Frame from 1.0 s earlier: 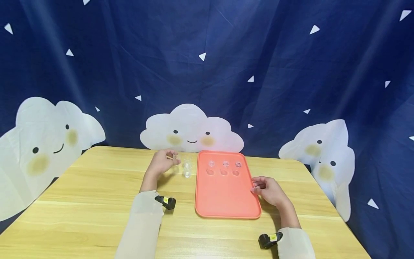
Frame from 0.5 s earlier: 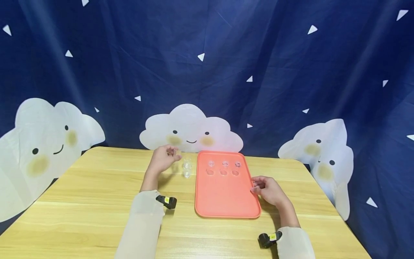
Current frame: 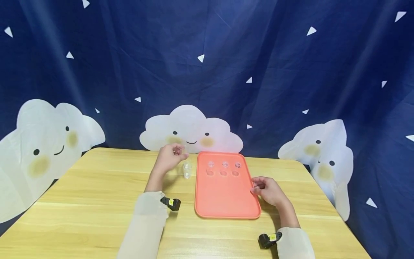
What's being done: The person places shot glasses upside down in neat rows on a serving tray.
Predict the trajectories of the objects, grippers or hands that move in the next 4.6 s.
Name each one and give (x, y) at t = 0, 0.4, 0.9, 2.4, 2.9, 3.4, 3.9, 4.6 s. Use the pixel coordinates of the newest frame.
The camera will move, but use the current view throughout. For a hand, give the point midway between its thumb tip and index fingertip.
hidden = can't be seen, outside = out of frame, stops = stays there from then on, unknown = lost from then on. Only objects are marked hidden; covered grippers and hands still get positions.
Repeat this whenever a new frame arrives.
clear shot glass: (183, 151) (193, 151) (205, 154) (233, 158) (236, 166) (239, 174) (239, 178) (238, 179)
left hand: (185, 152) (194, 154) (207, 156) (232, 163) (237, 169) (238, 175) (238, 180) (238, 175)

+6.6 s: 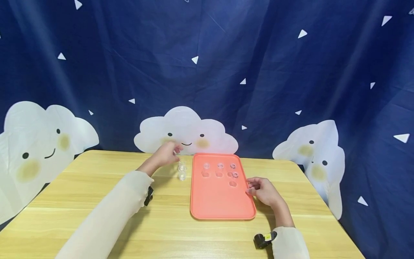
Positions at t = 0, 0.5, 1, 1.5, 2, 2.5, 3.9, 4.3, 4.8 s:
clear shot glass: (182, 165) (182, 165) (182, 165) (181, 163) (181, 163) (178, 157) (197, 149) (201, 151) (205, 157)
left hand: (179, 155) (176, 161) (178, 165) (181, 168) (181, 167) (178, 158) (194, 151) (198, 153) (204, 158)

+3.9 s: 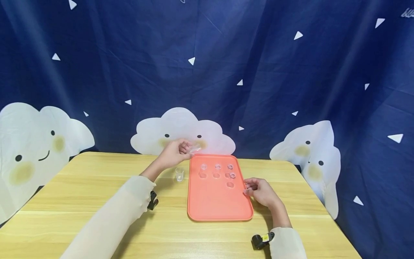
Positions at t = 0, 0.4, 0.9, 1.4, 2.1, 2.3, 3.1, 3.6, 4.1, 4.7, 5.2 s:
clear shot glass: (195, 150) (198, 152) (202, 158) (211, 167) (219, 177) (219, 179) stops
left hand: (191, 152) (195, 154) (202, 159) (212, 168) (219, 177) (219, 178) (219, 179) (215, 172) (203, 165) (184, 166) (176, 170)

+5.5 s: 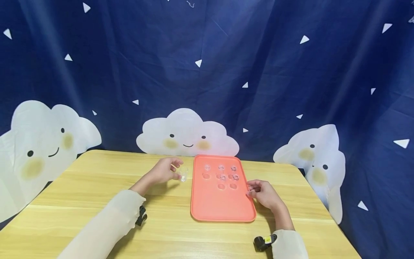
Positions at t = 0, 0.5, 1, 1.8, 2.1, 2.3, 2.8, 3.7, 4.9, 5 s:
clear shot glass: (184, 174) (184, 174) (183, 174) (184, 174) (183, 171) (183, 168) (182, 163) (192, 163) (198, 168) (200, 170)
left hand: (180, 171) (181, 175) (183, 177) (184, 177) (184, 173) (184, 170) (183, 166) (189, 166) (199, 172) (201, 173)

